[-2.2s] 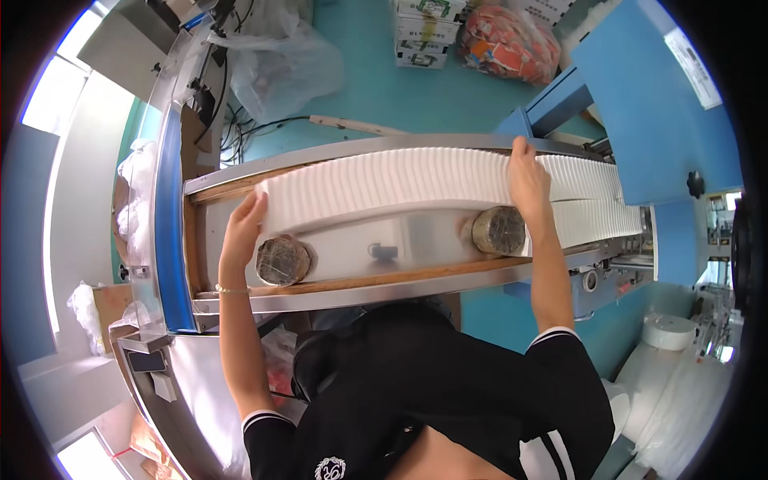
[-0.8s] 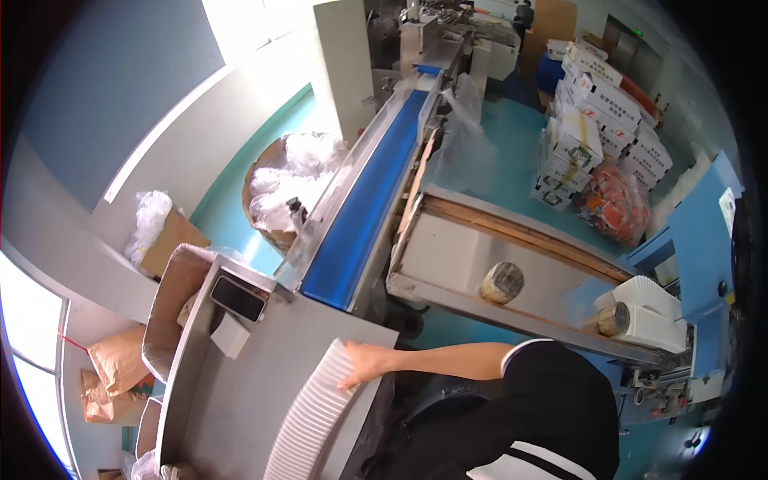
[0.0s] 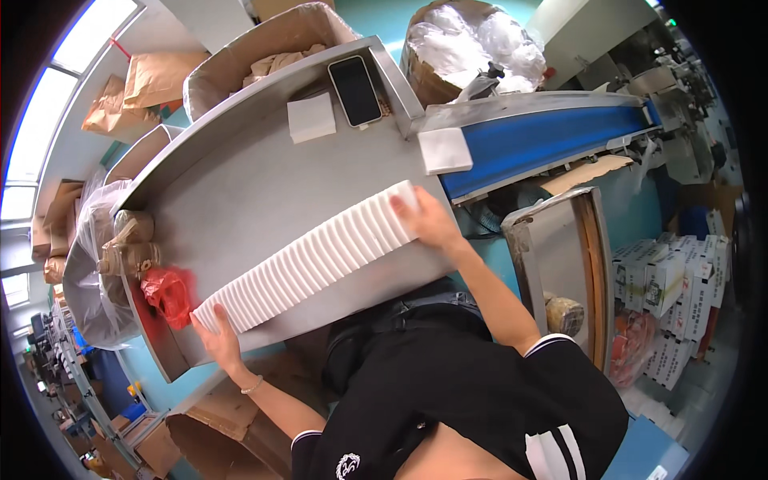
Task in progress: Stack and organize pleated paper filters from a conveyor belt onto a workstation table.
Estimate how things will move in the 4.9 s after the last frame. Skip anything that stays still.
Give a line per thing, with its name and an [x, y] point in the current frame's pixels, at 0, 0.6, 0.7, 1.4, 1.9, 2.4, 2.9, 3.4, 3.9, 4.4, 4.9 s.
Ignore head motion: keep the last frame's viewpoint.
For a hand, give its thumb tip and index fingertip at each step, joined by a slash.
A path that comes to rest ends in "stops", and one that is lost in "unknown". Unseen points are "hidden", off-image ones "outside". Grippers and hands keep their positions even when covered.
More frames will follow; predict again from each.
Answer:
long row of folded white paper filters: [312, 262] [330, 252] [329, 253] [345, 244] [340, 243] [341, 238] [351, 228] [338, 234] [333, 241] [345, 231] [346, 235]
small white paper filter bundle: hidden hidden hidden hidden hidden hidden hidden [452, 165] [516, 134] stops
small white paper filter bundle: hidden hidden hidden hidden hidden hidden hidden hidden [444, 184] [579, 102] [579, 102]
left hand: [216, 305]/[192, 314] [224, 296]/[196, 307] [226, 295]/[197, 306] [233, 285]/[201, 295] [244, 281]/[208, 292] [249, 276]/[213, 289] [252, 273]/[213, 288] [257, 270]/[215, 283] [229, 286]/[217, 285] [224, 284]/[224, 279] [239, 272]/[221, 274]
right hand: [402, 193]/[405, 192] [417, 202]/[416, 198] [408, 207]/[408, 199] [425, 203]/[420, 199] [427, 198]/[423, 195] [425, 195]/[424, 192] [447, 183]/[439, 186] [451, 180]/[444, 182] [447, 195]/[437, 192] [431, 197]/[424, 199] [421, 194]/[413, 196]

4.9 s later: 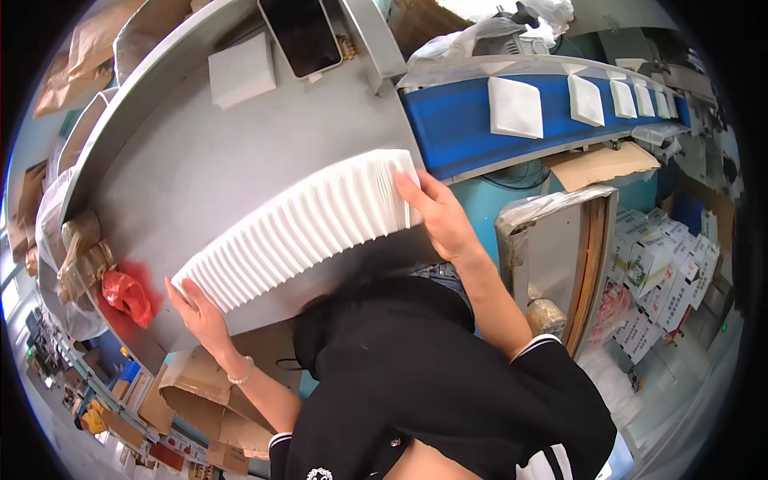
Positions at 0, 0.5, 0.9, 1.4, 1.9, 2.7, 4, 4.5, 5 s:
long row of folded white paper filters: [298, 228] [298, 222] [294, 220] [294, 222] [290, 223] [293, 219] [298, 211] [296, 212] [304, 195]
left hand: [185, 281]/[169, 277] [195, 267]/[165, 263] [191, 266]/[162, 263] [204, 266]/[170, 260] [219, 261]/[175, 255] [227, 257]/[181, 253] [254, 234]/[196, 229] [259, 230]/[198, 225] [265, 231]/[200, 226]
right hand: [398, 178]/[387, 172] [381, 181]/[389, 165] [401, 183]/[391, 176] [387, 176]/[378, 173] [381, 177]/[384, 163] [425, 167]/[411, 165] [435, 134]/[419, 133] [425, 146]/[409, 144] [412, 157]/[399, 151]

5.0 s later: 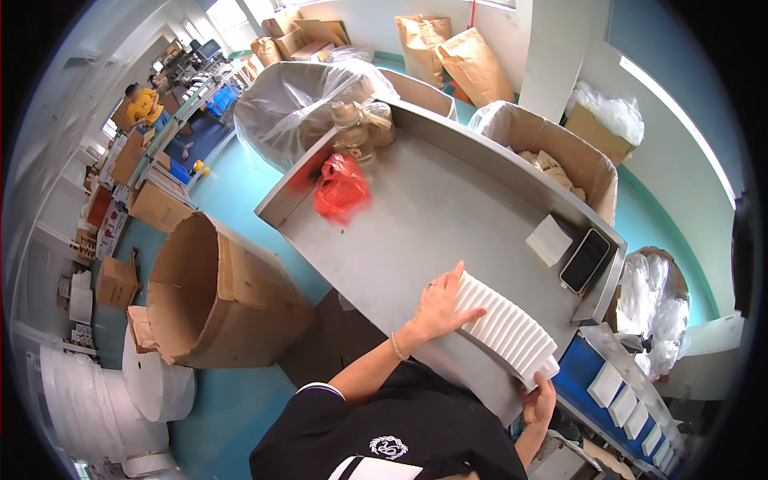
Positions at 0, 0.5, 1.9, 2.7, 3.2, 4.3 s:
long row of folded white paper filters: [504, 326] [506, 328] [491, 321] [508, 330] [503, 332] [486, 315]
left hand: [483, 314]/[456, 263] [487, 316]/[460, 266] [470, 312]/[447, 266] [495, 329]/[475, 275] [493, 331]/[474, 276] [478, 314]/[472, 267]
right hand: [550, 369]/[543, 361] [547, 361]/[539, 353] [532, 362]/[525, 358] [552, 352]/[543, 347] [554, 366]/[547, 359] [509, 344]/[505, 338]

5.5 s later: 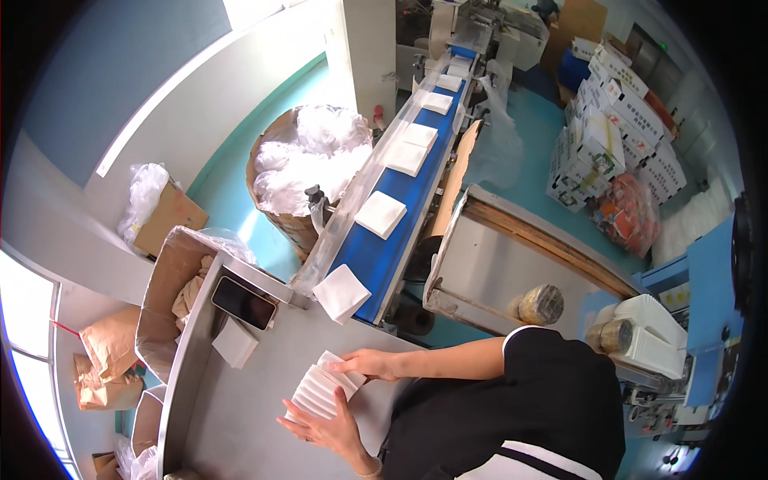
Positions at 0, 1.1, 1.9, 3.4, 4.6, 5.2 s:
long row of folded white paper filters: [320, 390] [323, 390] [331, 374] [323, 384] [337, 370] [338, 372]
left hand: [334, 390]/[285, 403] [344, 387]/[290, 396] [335, 382]/[290, 390] [344, 378]/[303, 386] [335, 382]/[318, 377] [345, 378]/[324, 371]
right hand: [330, 367]/[329, 372] [342, 368]/[343, 372] [341, 350]/[345, 344] [355, 347]/[354, 349] [335, 364]/[340, 354] [337, 368]/[337, 363]

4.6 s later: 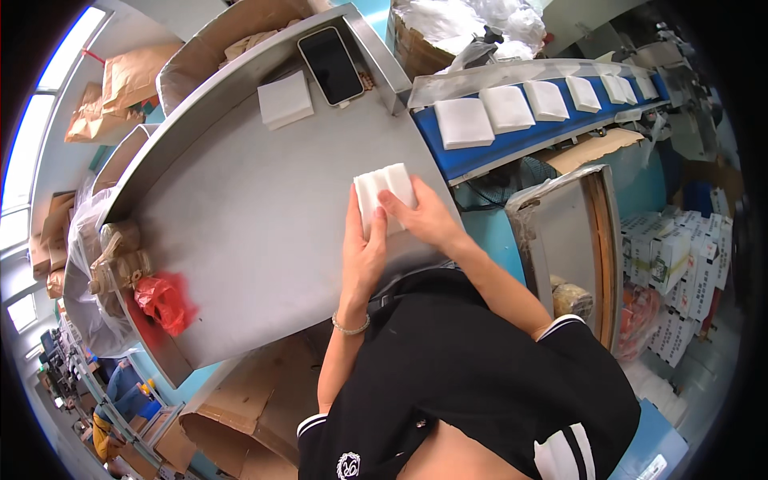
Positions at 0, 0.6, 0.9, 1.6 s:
left hand: [377, 207]/[355, 189] [391, 210]/[365, 188] [401, 216]/[363, 191] [406, 228]/[379, 194]
right hand: [388, 189]/[392, 184] [387, 194]/[384, 189] [407, 196]/[397, 201] [388, 203]/[386, 194]

